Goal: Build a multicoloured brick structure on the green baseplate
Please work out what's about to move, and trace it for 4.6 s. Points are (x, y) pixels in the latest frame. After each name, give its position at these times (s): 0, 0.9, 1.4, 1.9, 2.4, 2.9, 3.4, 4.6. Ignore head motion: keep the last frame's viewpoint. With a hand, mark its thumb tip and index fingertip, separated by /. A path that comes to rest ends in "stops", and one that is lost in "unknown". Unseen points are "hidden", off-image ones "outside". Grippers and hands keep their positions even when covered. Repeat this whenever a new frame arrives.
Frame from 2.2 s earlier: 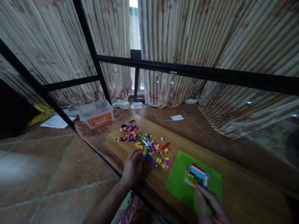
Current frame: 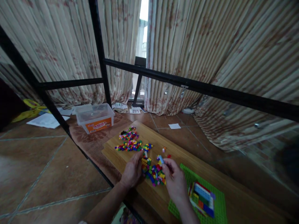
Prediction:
long light blue brick: (161, 160) (172, 195) (161, 176) stops
small white brick: (146, 154) (146, 154) (146, 154) (146, 154) (146, 154) (146, 154) (146, 155) (148, 175)
right hand: (163, 164)/(161, 162) (176, 205)/(172, 193) (164, 179)/(162, 174) (147, 195)/(141, 193) (155, 205)/(148, 205) (153, 207)/(147, 204) (151, 157)/(147, 155) (148, 178)/(145, 172)

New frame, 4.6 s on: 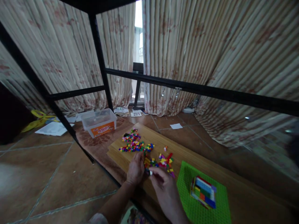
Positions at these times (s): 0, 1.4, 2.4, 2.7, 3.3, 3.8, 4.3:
small white brick: (151, 172) (215, 193) stops
right hand: (151, 174)/(148, 169) (215, 199)/(213, 188) (214, 199)/(210, 189) (236, 198)/(231, 190) (192, 163)/(189, 166) (193, 166)/(192, 172) (177, 156)/(174, 154)

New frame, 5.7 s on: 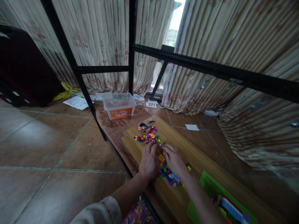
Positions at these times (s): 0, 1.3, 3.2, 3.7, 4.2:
left hand: (155, 156)/(158, 146) (156, 156)/(161, 150) outside unknown
right hand: (165, 152)/(161, 148) (190, 175)/(185, 170) outside unknown

